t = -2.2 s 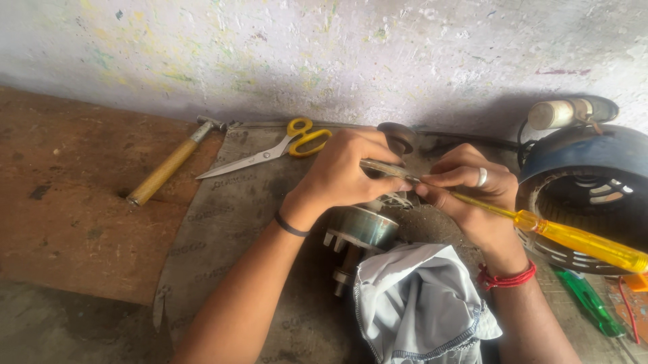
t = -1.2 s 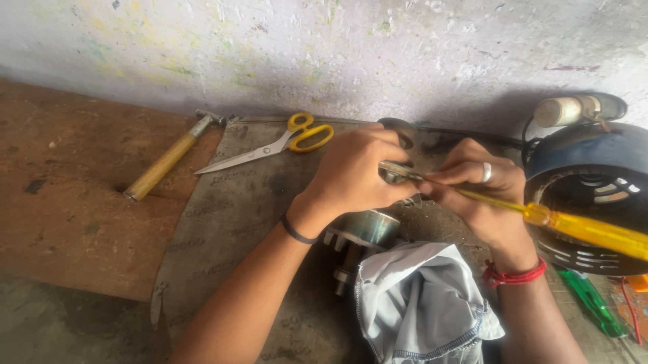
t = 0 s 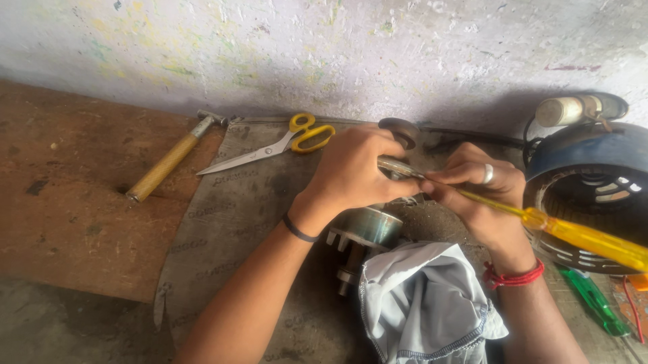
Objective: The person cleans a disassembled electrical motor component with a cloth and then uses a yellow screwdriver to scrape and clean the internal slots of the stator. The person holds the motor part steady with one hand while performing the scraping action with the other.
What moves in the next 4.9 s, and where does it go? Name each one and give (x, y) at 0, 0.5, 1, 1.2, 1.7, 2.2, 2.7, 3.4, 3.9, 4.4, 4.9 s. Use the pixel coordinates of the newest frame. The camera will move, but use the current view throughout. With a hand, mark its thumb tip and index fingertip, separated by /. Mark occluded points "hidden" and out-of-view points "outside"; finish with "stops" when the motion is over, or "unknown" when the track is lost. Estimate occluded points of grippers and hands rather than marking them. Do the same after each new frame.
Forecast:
yellow screwdriver: (534, 218) (525, 203) (514, 207) (535, 209) (504, 209) (534, 216) (513, 210) (525, 224) (523, 212) (496, 207) (514, 213)
left hand: (419, 187)/(400, 162) (422, 188)/(405, 164) (420, 186)/(401, 168) (422, 187)/(401, 171) (417, 184)/(396, 173) (420, 187)/(402, 168) (408, 182)/(398, 166) (410, 183)/(397, 159) (407, 184)/(395, 164) (404, 181)/(397, 163) (411, 183)/(395, 164)
right hand: (422, 189)/(427, 180) (416, 183)/(420, 175) (409, 185)/(415, 174) (422, 187)/(427, 176) (405, 184)/(411, 176) (417, 185)/(421, 179) (404, 186)/(407, 175) (422, 192)/(425, 180) (416, 182)/(421, 177) (400, 179)/(404, 171) (407, 183)/(415, 182)

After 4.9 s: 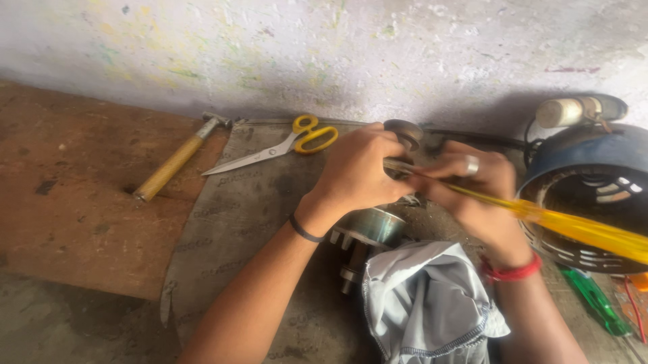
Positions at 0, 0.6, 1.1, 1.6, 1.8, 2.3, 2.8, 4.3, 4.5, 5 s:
yellow screwdriver: (524, 209) (515, 199) (477, 218) (477, 218) (477, 218) (477, 218) (477, 218) (477, 218) (477, 218) (469, 216)
light grey cloth: (432, 304) (432, 304) (410, 318) (416, 277) (417, 278) (424, 273) (423, 273) (427, 287) stops
motor rotor with end cover and pulley: (375, 208) (378, 211) (379, 206) (374, 195) (371, 191) (370, 190) (369, 192) (369, 205) stops
left hand: (419, 181)/(404, 162) (350, 114)/(358, 115) (363, 125)/(372, 137) (364, 127)/(372, 143) (362, 125)/(370, 141) (359, 126)/(366, 144) (359, 127)/(364, 144) (353, 128)/(355, 142) (346, 132)/(353, 148) (343, 128)/(359, 145)
right hand: (416, 181)/(424, 179) (515, 218)/(504, 209) (419, 284)/(415, 260) (386, 180)/(382, 164) (399, 188)/(402, 176) (410, 185)/(415, 179) (430, 191)/(431, 178) (475, 212)/(464, 205) (476, 204)/(481, 209) (456, 227)/(467, 219)

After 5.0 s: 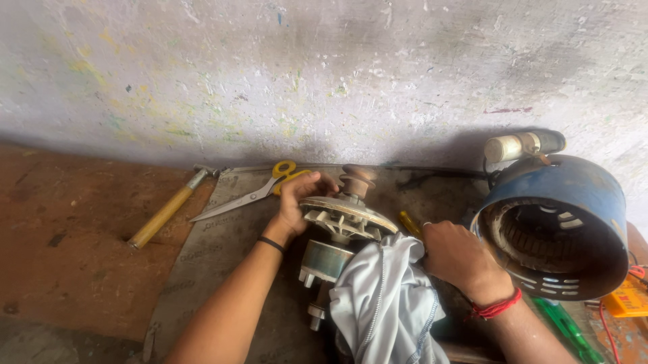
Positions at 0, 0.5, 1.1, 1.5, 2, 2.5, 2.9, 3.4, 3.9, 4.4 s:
yellow screwdriver: (427, 246) (452, 192) (474, 256) (437, 262) (424, 272) (451, 254) (457, 253) (451, 246) (461, 246) (446, 244)
left hand: (313, 174)/(330, 187) (319, 172)/(334, 183) (326, 170)/(342, 184) (329, 175)/(341, 181) (329, 205)/(344, 195) (334, 207)/(345, 201) stops
right hand: (424, 256)/(434, 248) (447, 192)/(471, 180) (463, 238)/(470, 222) (420, 252)/(439, 236) (393, 246)/(400, 243) (418, 230)/(429, 237) (423, 228)/(432, 238) (416, 227)/(421, 232) (425, 221)/(430, 237) (416, 219)/(415, 227)

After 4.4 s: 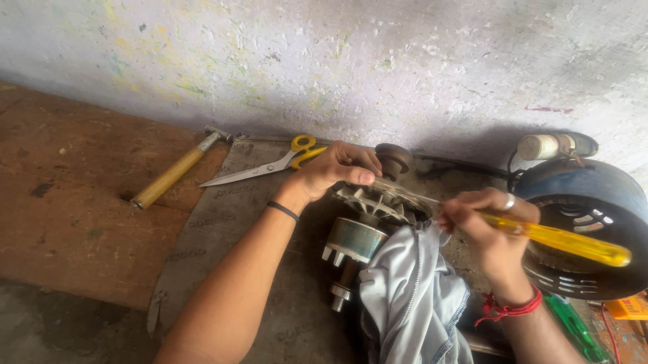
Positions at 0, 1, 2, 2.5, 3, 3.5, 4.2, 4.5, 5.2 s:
yellow screwdriver: (511, 226) (494, 211) (462, 216) (488, 222) (492, 239) (495, 225) (500, 225) (501, 229) (517, 215)
right hand: (456, 201)/(455, 210) (429, 192)/(448, 199) (415, 208)/(433, 216) (426, 202)/(433, 196) (429, 211)/(429, 202) (423, 206)/(425, 201) (420, 200)/(434, 205) (426, 204)/(437, 206) (441, 206)/(447, 207)

